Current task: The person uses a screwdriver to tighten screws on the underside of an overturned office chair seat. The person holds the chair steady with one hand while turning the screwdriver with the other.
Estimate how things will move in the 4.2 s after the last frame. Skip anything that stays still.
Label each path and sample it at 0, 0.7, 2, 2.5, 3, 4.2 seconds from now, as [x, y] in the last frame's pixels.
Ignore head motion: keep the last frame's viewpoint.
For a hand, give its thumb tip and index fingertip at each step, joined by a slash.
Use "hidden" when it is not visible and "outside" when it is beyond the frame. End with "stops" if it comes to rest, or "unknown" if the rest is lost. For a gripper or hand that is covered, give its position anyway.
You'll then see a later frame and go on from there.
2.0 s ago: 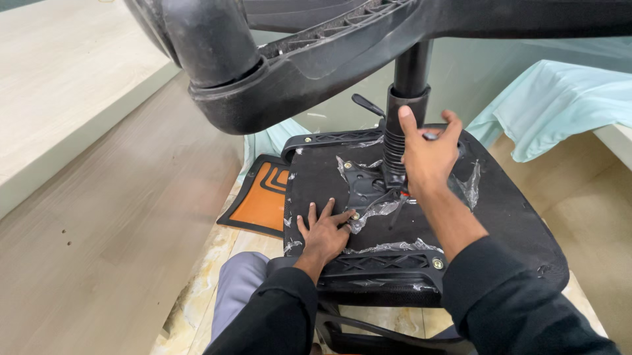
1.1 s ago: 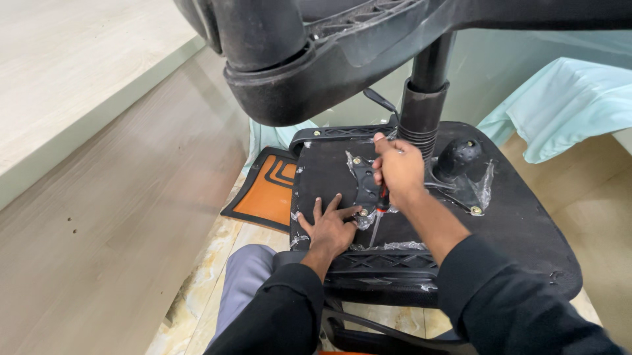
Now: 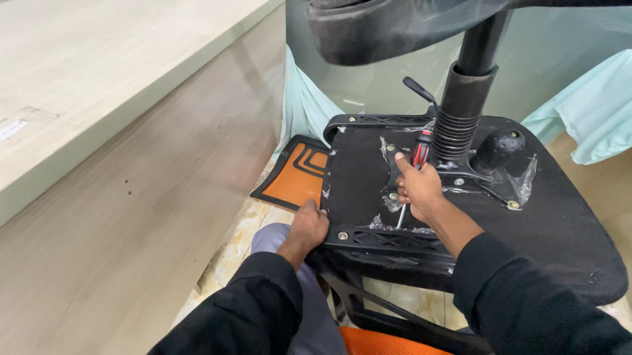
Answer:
red and black screwdriver: [414, 176] [373, 174] [354, 191] [351, 187] [358, 187] [359, 191]
left hand: [325, 210]/[318, 211] [334, 218]/[336, 215] [339, 231]/[333, 226] [342, 229]/[334, 225] [341, 231]/[332, 226] [344, 230]/[337, 222]
right hand: [395, 155]/[404, 169] [373, 136]/[372, 140] [341, 155]/[354, 173] [332, 176]/[351, 147] [345, 166]/[353, 151] [340, 143]/[355, 167]

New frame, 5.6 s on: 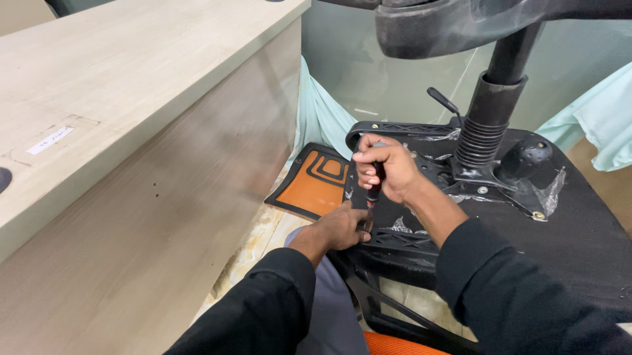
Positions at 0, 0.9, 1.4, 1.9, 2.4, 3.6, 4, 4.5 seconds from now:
left hand: [368, 241]/[366, 231] [366, 234]/[365, 221] [367, 235]/[357, 228] [367, 233]/[363, 222] [375, 223]/[366, 214] [371, 232]/[367, 225] [369, 237]/[365, 223] [368, 238]/[363, 227]
right hand: [358, 154]/[371, 155] [360, 168]/[358, 143] [362, 163]/[370, 139] [362, 171]/[370, 144] [372, 159]/[382, 133] [373, 160]/[367, 134] [374, 174]/[370, 141] [371, 171]/[370, 147]

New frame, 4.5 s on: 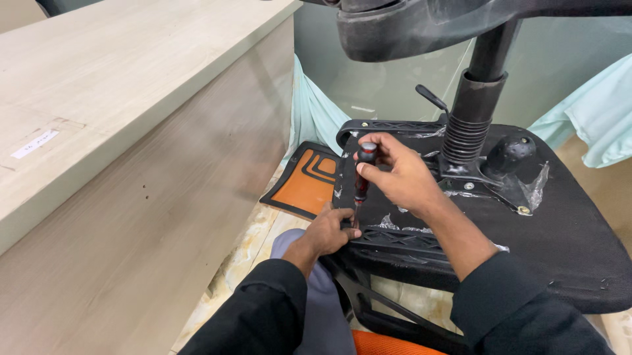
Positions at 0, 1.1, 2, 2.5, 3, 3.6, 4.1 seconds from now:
right hand: [361, 170]/[359, 145] [356, 164]/[355, 136] [356, 168]/[365, 144] [357, 171]/[364, 145] [369, 172]/[369, 140] [359, 175]/[363, 141] [375, 168]/[374, 140]

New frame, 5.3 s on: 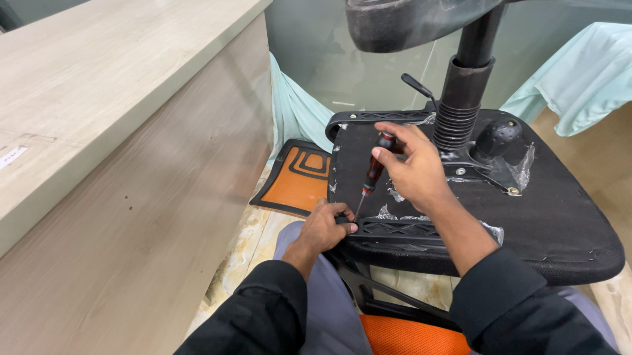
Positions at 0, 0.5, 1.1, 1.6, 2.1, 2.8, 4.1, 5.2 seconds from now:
red and black screwdriver: [373, 175] [372, 177] [388, 175] [409, 181] [433, 183] [437, 182] [475, 205] [485, 208]
black office chair: [450, 156] [451, 155] [456, 151] [486, 176] [499, 186] [502, 188] [514, 203] [521, 198]
left hand: [356, 229]/[351, 218] [356, 229]/[350, 218] [369, 228]/[363, 218] [392, 236]/[387, 223] [408, 232]/[402, 221] [413, 229]/[409, 219] [427, 239]/[425, 231] [434, 240]/[430, 231]
right hand: [374, 153]/[379, 129] [362, 161]/[370, 135] [386, 153]/[390, 130] [406, 162]/[407, 138] [432, 161]/[438, 140] [439, 162]/[444, 138] [493, 193]/[501, 167] [503, 195]/[511, 175]

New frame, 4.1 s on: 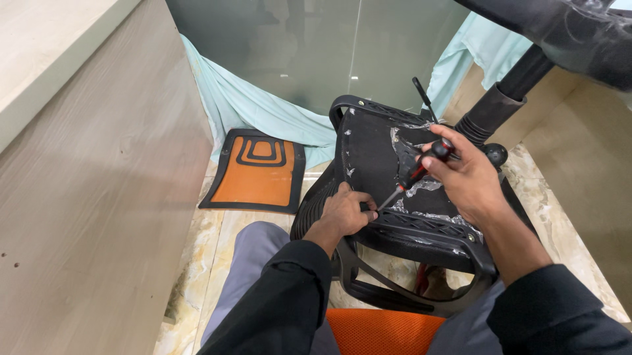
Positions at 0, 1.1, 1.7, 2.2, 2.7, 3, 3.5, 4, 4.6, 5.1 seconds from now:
red and black screwdriver: [413, 177] [428, 177] [422, 173] [426, 175] [420, 173] [422, 176] [422, 178] [418, 174] [421, 181] [418, 185]
black office chair: [452, 164] [458, 158] [458, 153] [461, 151] [457, 151] [458, 151] [454, 152] stops
left hand: [377, 217]/[374, 209] [384, 216]/[379, 207] [384, 219]/[381, 209] [385, 220]/[380, 211] [385, 219]/[378, 212] [387, 222]/[374, 215] [381, 220]/[381, 210] [381, 220]/[380, 211] [382, 220]/[381, 210] [379, 246]/[379, 212]
right hand: [426, 161]/[431, 131] [436, 161]/[441, 138] [424, 161]/[428, 133] [426, 158]/[431, 147] [420, 152]/[429, 147] [425, 163]/[423, 143] [437, 163]/[438, 138] [434, 160]/[434, 142] [434, 170]/[436, 138] [431, 157]/[437, 157]

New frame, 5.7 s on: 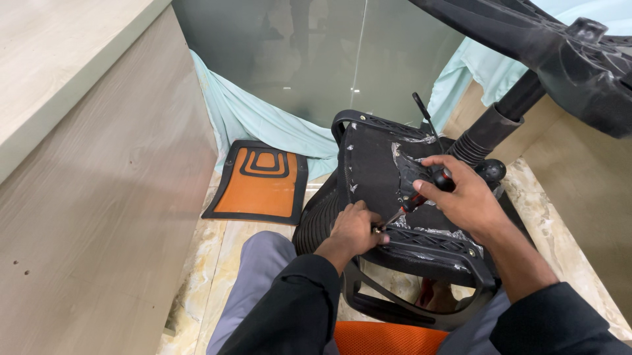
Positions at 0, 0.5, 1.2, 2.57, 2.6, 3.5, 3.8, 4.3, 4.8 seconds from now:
red and black screwdriver: [414, 202] [423, 193] [423, 193] [407, 191] [408, 191] [420, 196] [419, 199] [431, 201] [425, 203]
left hand: [388, 242]/[379, 225] [386, 232]/[383, 226] [384, 229]/[382, 229] [385, 233]/[381, 227] [385, 234]/[382, 226] [385, 241]/[381, 224] [380, 250]/[385, 227] [372, 255]/[382, 224] [371, 252]/[383, 221]
right hand: [414, 184]/[424, 164] [500, 106]/[539, 71] [576, 109]/[550, 89] [413, 175]/[425, 168] [413, 177]/[427, 165] [422, 184]/[429, 155] [420, 174]/[434, 160] [437, 185]/[448, 156] [421, 176]/[425, 168]

